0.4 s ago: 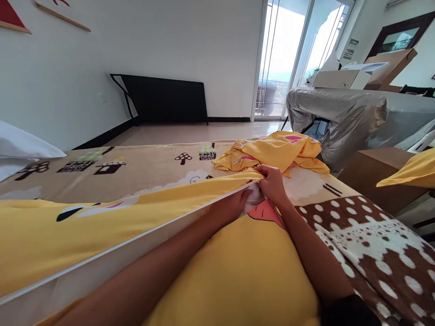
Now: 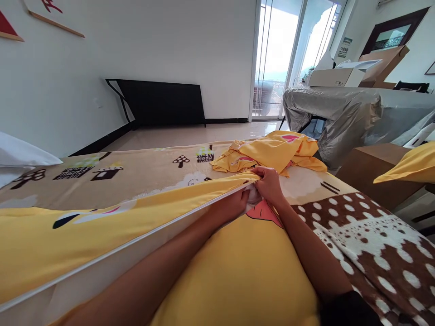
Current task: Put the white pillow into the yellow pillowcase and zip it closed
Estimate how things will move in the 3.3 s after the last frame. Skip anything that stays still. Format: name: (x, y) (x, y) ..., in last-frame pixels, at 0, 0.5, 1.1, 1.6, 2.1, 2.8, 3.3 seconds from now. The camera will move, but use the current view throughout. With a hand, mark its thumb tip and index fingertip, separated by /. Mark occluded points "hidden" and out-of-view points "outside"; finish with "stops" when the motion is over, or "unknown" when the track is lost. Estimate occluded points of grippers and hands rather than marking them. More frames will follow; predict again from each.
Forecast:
yellow cartoon pillowcase: (217, 263) (217, 263) (220, 262) (224, 263) (226, 266) stops
white pillow: (119, 262) (117, 262) (116, 264) (113, 265) (115, 267) (112, 268) (111, 269)
left hand: (248, 188)/(254, 184) (250, 196)/(257, 190) (245, 187)/(248, 182) (252, 179)/(252, 175) (249, 179)/(251, 174) (248, 181)/(250, 177) (245, 181)/(248, 178)

